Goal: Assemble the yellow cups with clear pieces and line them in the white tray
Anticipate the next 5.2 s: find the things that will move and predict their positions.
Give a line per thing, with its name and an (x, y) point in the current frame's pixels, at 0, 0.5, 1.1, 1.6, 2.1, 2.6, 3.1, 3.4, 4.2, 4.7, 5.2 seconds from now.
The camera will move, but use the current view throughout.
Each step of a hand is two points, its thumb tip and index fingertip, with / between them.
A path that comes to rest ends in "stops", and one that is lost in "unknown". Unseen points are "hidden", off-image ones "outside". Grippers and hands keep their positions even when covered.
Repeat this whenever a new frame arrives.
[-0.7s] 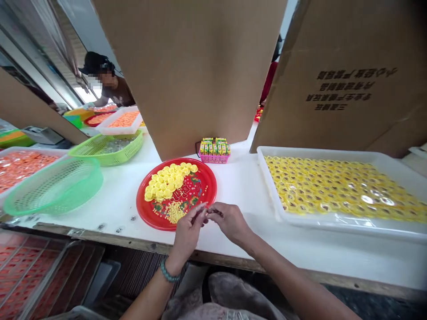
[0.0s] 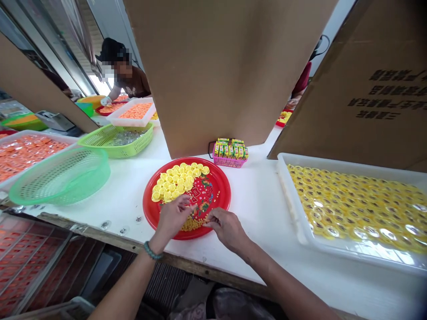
yellow plastic cup: hidden (181, 202) (187, 202) (194, 200) (193, 203) (193, 202) (194, 203) (212, 216) (257, 245) (267, 250) (282, 257)
small clear plastic piece: (207, 220) (219, 225) (222, 221) (217, 208) hidden hidden hidden (223, 213) (266, 244) (268, 249) (282, 255)
left hand: (195, 205)/(192, 198) (183, 200)/(180, 193) (188, 204)/(189, 198) (200, 203)/(196, 196) (196, 206)/(197, 199) (193, 207)/(195, 197) (197, 207)/(198, 199) (216, 222)/(218, 213) (262, 253)/(264, 238) (270, 257)/(270, 236) (293, 265)/(272, 229)
right hand: (209, 222)/(209, 223) (221, 225)/(222, 227) (223, 223)/(219, 219) (218, 209)/(217, 205) (209, 210)/(195, 205) (206, 210)/(200, 208) (215, 213)/(207, 209) (224, 213)/(223, 210) (271, 247)/(266, 239) (277, 247)/(269, 243) (287, 258)/(280, 252)

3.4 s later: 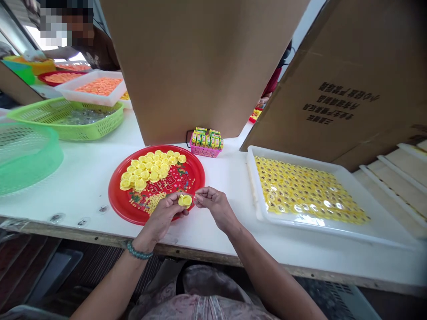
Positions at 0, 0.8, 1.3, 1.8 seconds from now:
yellow plastic cup: (185, 201) (223, 222) (231, 225) (242, 229)
small clear plastic piece: (195, 197) (230, 221) (232, 224) (242, 228)
left hand: (188, 206)/(190, 198) (226, 228)/(229, 216) (232, 231)/(235, 214) (249, 234)/(236, 208)
right hand: (196, 196)/(195, 195) (234, 222)/(231, 217) (239, 222)/(233, 220) (245, 229)/(241, 225)

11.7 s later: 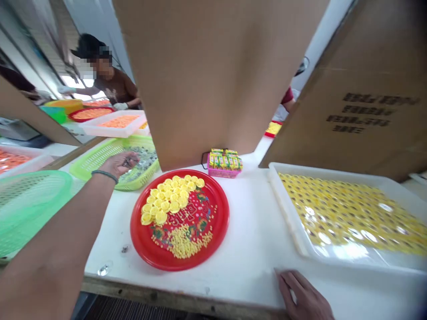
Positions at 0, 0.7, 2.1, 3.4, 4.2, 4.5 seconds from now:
yellow plastic cup: hidden hidden (175, 209) (196, 222) (187, 221) (191, 224)
handful of clear plastic pieces: (130, 162) (245, 259) (242, 278) stops
left hand: (138, 153)/(139, 154) (268, 281)/(271, 270) (176, 207)/(175, 206) (184, 223)/(187, 210) (189, 216)/(188, 212) (190, 218)/(191, 215)
right hand: (281, 281)/(276, 278) (270, 262)/(257, 252) (266, 257)/(265, 260) (195, 226)/(192, 216) (195, 229)/(188, 223) (201, 233)/(194, 229)

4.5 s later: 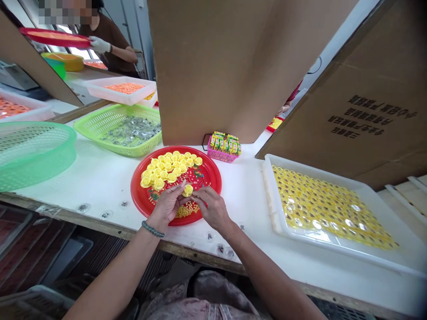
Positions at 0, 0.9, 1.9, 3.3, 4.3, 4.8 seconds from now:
yellow plastic cup: (187, 190) (189, 194) (187, 199) (240, 234) (239, 239) (250, 242)
left hand: (187, 185)/(188, 184) (192, 185)/(190, 188) (193, 197)/(187, 193) (243, 241)/(244, 226) (248, 249)/(247, 238) (259, 252)/(244, 222)
right hand: (195, 198)/(190, 194) (197, 197)/(190, 192) (210, 246)/(211, 245) (253, 234)/(246, 224) (242, 239)/(240, 237) (251, 246)/(247, 231)

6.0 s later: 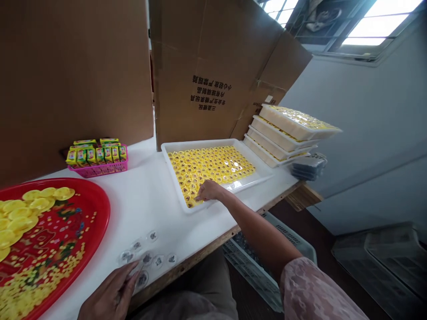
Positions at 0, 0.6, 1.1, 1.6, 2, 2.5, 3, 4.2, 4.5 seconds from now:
right hand: (195, 199)/(201, 199) (195, 196)/(198, 198) (152, 242)/(152, 248) (153, 244)/(151, 240) (78, 257)/(77, 255) outside outside (4, 276)/(3, 275) (21, 274)/(6, 281)

